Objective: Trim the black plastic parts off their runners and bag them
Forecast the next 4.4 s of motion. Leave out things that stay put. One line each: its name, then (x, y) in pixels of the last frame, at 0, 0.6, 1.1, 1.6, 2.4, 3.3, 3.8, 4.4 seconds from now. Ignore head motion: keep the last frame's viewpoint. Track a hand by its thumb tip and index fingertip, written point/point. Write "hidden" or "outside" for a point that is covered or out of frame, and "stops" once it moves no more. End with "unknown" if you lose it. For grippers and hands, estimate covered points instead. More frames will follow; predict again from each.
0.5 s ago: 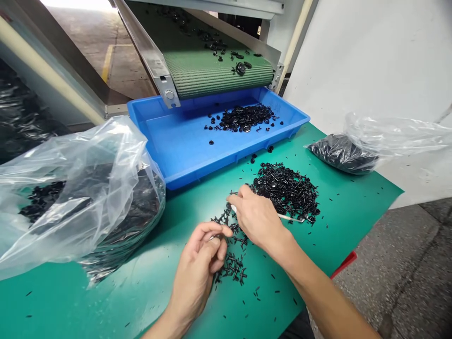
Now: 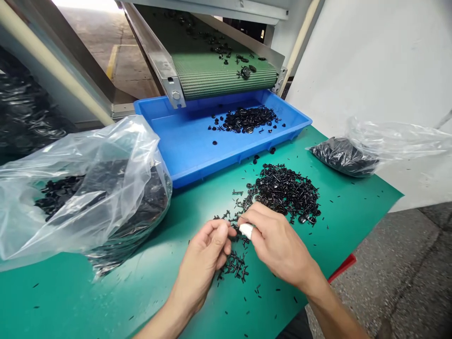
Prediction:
slim trimming knife with pale handle: (268, 235) (278, 248) (272, 252) (282, 267) (277, 267) (283, 279) (304, 238) (296, 260)
small black plastic part: hidden hidden (238, 240) (243, 242) (242, 248) (244, 248) hidden hidden
small black plastic part: hidden hidden hidden hidden hidden hidden (287, 219) (265, 243)
left hand: (228, 223)/(235, 233) (227, 222)/(232, 228) (220, 219)/(223, 222) (244, 236)/(247, 238) (241, 241)/(247, 255) (248, 250)/(247, 255) (252, 237)/(256, 245) (263, 240)/(265, 241)
right hand: (251, 224)/(243, 232) (251, 235)/(245, 242) (242, 243)/(238, 242) (267, 258)/(245, 233) (260, 252)/(237, 241) (259, 262)/(247, 262) (291, 227)/(282, 219) (283, 253)/(265, 242)

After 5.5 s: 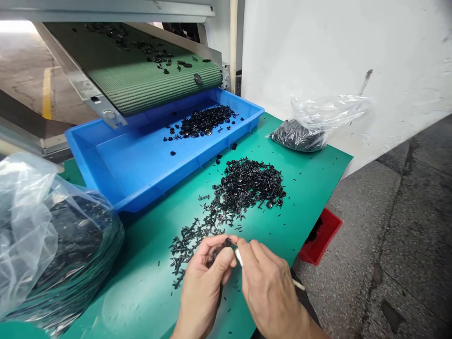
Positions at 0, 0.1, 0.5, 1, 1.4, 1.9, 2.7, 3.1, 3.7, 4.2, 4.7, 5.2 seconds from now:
slim trimming knife with pale handle: (268, 267) (261, 265) (291, 227) (281, 230) (283, 238) (287, 242) (286, 249) (276, 248) (297, 218) (279, 227) (282, 231) (284, 239)
small black plastic part: hidden hidden (269, 203) (256, 228) (253, 225) (251, 226) (247, 227) (247, 228) hidden hidden hidden hidden
small black plastic part: hidden hidden hidden hidden hidden hidden hidden hidden (277, 202) (253, 221) (256, 225) (249, 221)
left hand: (228, 245)/(229, 241) (229, 244)/(228, 243) (229, 227)/(224, 224) (252, 222)/(254, 223) (251, 222)/(254, 226) (251, 220)/(253, 223) (247, 221)/(252, 227) (251, 226)/(248, 227) (250, 215)/(249, 227) (249, 220)/(250, 222) (247, 220)/(245, 225) (249, 221)/(248, 218)
right hand: (245, 254)/(234, 251) (242, 253)/(232, 262) (280, 214)/(267, 203) (262, 228)/(254, 230) (269, 228)/(254, 222) (275, 234)/(252, 215) (268, 241)/(254, 234) (262, 240)/(253, 248) (286, 209)/(272, 201) (269, 226)/(252, 220) (270, 230)/(257, 225) (275, 229)/(253, 214)

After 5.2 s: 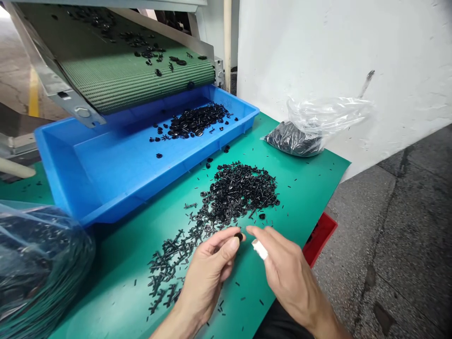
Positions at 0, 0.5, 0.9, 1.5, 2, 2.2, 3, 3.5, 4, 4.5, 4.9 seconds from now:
slim trimming knife with pale handle: (277, 260) (276, 262) (290, 241) (266, 241) (282, 253) (283, 255) (280, 255) (265, 256) (300, 217) (272, 255) (279, 255)
small black plastic part: (239, 236) (237, 238) (225, 234) hidden hidden hidden hidden hidden hidden hidden hidden
small black plastic part: (262, 217) (262, 217) (262, 217) (242, 240) (238, 240) (238, 240) (237, 245) (231, 239) hidden hidden hidden
small black plastic part: hidden hidden hidden hidden hidden hidden hidden hidden (281, 200) (237, 235) (235, 237)
left hand: (238, 238)/(239, 231) (238, 240)/(236, 236) (227, 229)/(227, 224) (243, 242)/(244, 236) (238, 240)/(241, 234) (238, 242)/(240, 236) (239, 247)/(239, 241) (233, 241)/(234, 237) (229, 232)/(230, 236) (238, 235)/(240, 234) (236, 238)/(238, 236)
right hand: (267, 247)/(243, 229) (256, 248)/(244, 249) (276, 231)/(261, 224) (243, 243)/(246, 248) (260, 248)/(245, 243) (258, 247)/(246, 244) (261, 251)/(244, 249) (250, 248)/(244, 259) (288, 206)/(279, 201) (259, 252)/(236, 235) (256, 250)/(243, 244)

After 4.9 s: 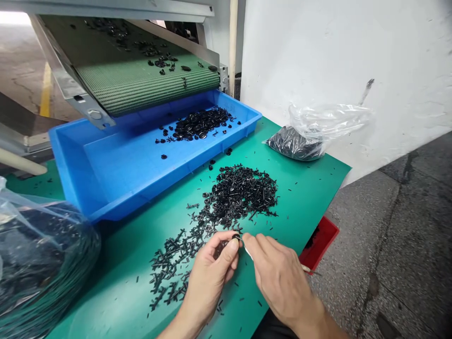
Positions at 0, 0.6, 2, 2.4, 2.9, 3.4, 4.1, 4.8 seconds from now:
slim trimming knife with pale handle: (278, 257) (262, 249) (297, 257) (265, 266) (242, 265) (240, 284) (242, 295) (238, 303)
right hand: (255, 251)/(243, 245) (252, 244)/(243, 253) (271, 233)/(261, 224) (239, 255)/(227, 251) (217, 255)/(205, 240) (234, 271)/(210, 259) (235, 288)/(210, 276) (215, 292)/(203, 288)

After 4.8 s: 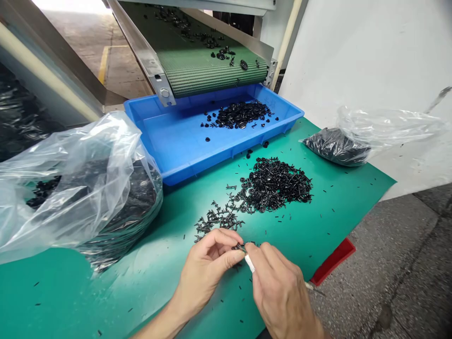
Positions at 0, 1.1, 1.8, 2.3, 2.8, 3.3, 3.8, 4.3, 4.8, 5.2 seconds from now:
slim trimming knife with pale handle: (281, 271) (277, 253) (265, 240) (278, 255) (277, 254) (276, 232) (268, 245) (280, 249) (267, 247) (278, 259)
left hand: (243, 250)/(236, 251) (215, 221)/(218, 224) (219, 222)/(221, 219) (234, 236)/(230, 227) (238, 241)/(237, 234) (227, 232)/(231, 231) (232, 226)/(235, 224) (238, 235)/(236, 230) (236, 235)/(236, 232) (219, 220)/(220, 224)
right hand: (260, 257)/(245, 252) (255, 238)/(241, 236) (249, 232)/(236, 234) (259, 246)/(241, 233) (253, 245)/(240, 247) (259, 221)/(250, 222) (248, 232)/(236, 227) (258, 244)/(241, 236) (252, 243)/(247, 255) (250, 254)/(241, 261)

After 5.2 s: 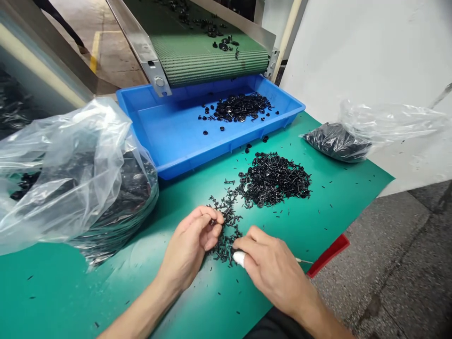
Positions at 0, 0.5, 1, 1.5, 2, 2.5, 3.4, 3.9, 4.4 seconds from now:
slim trimming knife with pale handle: (275, 254) (268, 250) (266, 200) (262, 235) (273, 242) (260, 249) (284, 221) (278, 248) (277, 252)
small black plastic part: hidden hidden hidden hidden hidden hidden (263, 204) (234, 226) (238, 227)
left hand: (216, 215)/(218, 219) (229, 221)/(237, 232) (217, 211)/(226, 221) (226, 219)/(232, 214) (226, 220)/(231, 222) (230, 224)/(231, 223) (237, 217)/(242, 224) (237, 225)/(238, 223) (238, 228)/(237, 220)
right hand: (247, 249)/(238, 256) (253, 244)/(245, 251) (243, 192)/(236, 196) (249, 231)/(227, 219) (255, 237)/(241, 241) (247, 238)/(237, 245) (270, 212)/(259, 209) (264, 238)/(242, 221) (262, 242)/(246, 242)

